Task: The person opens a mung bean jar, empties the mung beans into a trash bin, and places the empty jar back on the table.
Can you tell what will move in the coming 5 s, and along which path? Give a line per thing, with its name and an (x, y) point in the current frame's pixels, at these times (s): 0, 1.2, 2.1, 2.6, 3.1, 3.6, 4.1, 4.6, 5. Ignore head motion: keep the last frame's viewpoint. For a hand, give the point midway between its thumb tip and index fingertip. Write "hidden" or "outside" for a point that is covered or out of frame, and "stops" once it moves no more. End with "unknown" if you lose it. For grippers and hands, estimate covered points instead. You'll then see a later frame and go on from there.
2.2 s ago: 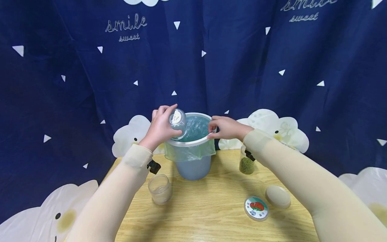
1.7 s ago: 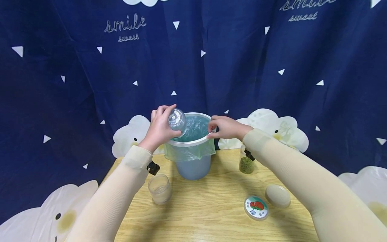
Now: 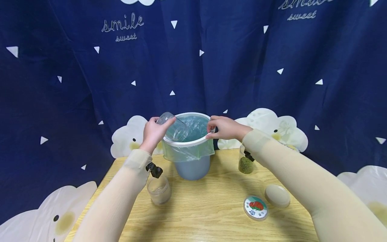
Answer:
empty clear plastic jar: (174, 127) (166, 128) (162, 131) (162, 131) (160, 133) (159, 133) (159, 135) (159, 140) (162, 150)
left hand: (168, 118) (161, 123) (160, 131) (160, 134) (159, 136) (158, 137) (159, 140) (160, 145) (165, 153)
right hand: (210, 136) (210, 136) (210, 136) (209, 136) (209, 136) (209, 136) (211, 136) (224, 141) (233, 150)

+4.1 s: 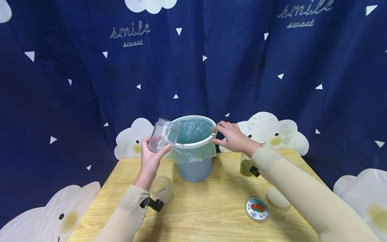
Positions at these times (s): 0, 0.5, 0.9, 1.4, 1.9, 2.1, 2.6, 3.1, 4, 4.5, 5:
empty clear plastic jar: (163, 136) (163, 141) (166, 150) (172, 165) (176, 177) (179, 182) (186, 193) (189, 199) (187, 201) stops
left hand: (163, 141) (164, 145) (169, 153) (175, 167) (178, 179) (182, 185) (190, 195) (192, 201) (190, 203) stops
right hand: (213, 137) (226, 142) (235, 151) (247, 169) (248, 181) (248, 185) (248, 192) (247, 197) (245, 199) stops

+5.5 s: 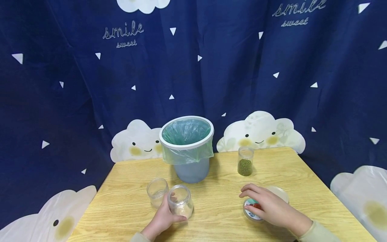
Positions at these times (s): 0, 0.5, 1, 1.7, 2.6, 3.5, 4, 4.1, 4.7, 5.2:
left hand: (182, 205) (179, 203) (176, 199) (184, 193) (192, 195) (206, 183) (208, 180) (209, 180) (213, 184) (213, 185)
right hand: (243, 203) (243, 203) (246, 198) (249, 195) (248, 191) (242, 167) (242, 155) (241, 153) (241, 146) (242, 147)

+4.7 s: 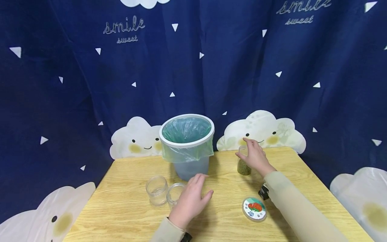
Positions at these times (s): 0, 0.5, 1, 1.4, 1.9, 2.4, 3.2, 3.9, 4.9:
clear jar of mung beans: (244, 162) (244, 162) (244, 162) (245, 162) (247, 163) (245, 164) (230, 165) (218, 170) (217, 174)
clear screw lid of the mung bean jar: (245, 149) (245, 149) (245, 150) (245, 150) (249, 150) (247, 150) (233, 153) (222, 159) (221, 165)
left hand: (212, 183) (213, 184) (213, 185) (214, 183) (212, 180) (213, 176) (216, 169) (222, 170) (224, 175)
right hand: (242, 145) (243, 146) (241, 150) (241, 151) (244, 149) (240, 151) (225, 153) (215, 159) (213, 164)

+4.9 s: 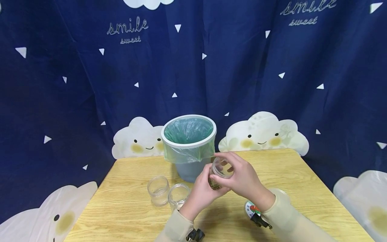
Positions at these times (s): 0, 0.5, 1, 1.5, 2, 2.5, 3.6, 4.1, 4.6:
clear jar of mung beans: (220, 175) (219, 176) (220, 183) (221, 192) (222, 200) (223, 205) (219, 210) (219, 206) (219, 209)
clear screw lid of the mung bean jar: (224, 167) (224, 167) (226, 173) (227, 183) (228, 190) (229, 194) (227, 196) stops
left hand: (226, 176) (225, 177) (224, 185) (227, 195) (229, 203) (229, 209) (226, 212) (226, 208) (226, 211)
right hand: (215, 166) (215, 165) (217, 171) (218, 183) (220, 190) (220, 195) stops

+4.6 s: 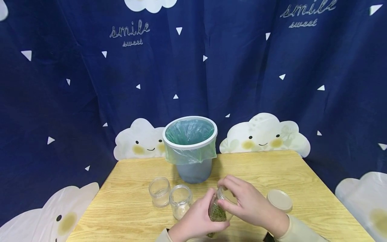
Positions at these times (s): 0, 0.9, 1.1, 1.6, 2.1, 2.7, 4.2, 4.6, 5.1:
left hand: (227, 212) (225, 207) (224, 206) (224, 210) (222, 212) stops
right hand: (218, 195) (220, 195) (222, 192) (223, 196) (224, 201) (225, 205) (224, 207) (223, 204) (223, 203)

